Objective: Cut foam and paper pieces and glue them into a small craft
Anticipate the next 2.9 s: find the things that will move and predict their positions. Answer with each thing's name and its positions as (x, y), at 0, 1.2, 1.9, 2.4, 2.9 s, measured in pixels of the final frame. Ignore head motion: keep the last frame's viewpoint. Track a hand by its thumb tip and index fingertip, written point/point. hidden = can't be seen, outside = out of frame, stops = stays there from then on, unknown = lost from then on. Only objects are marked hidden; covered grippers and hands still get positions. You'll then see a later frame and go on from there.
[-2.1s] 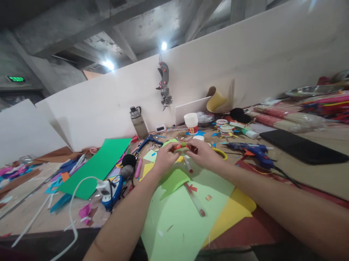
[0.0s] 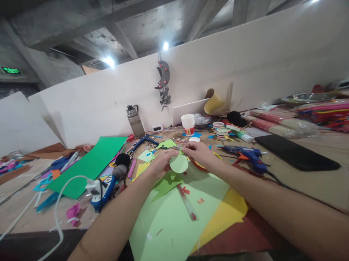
light green paper circle: (179, 163) (180, 163) (160, 153) stops
left hand: (182, 152)/(181, 155) (180, 151)/(179, 152) (158, 144)/(157, 144) (159, 145)/(158, 146) (160, 146)/(159, 146)
right hand: (181, 149)/(186, 153) (179, 148)/(183, 152) (190, 139)/(189, 141) (184, 161)/(177, 167) (184, 153)/(178, 155)

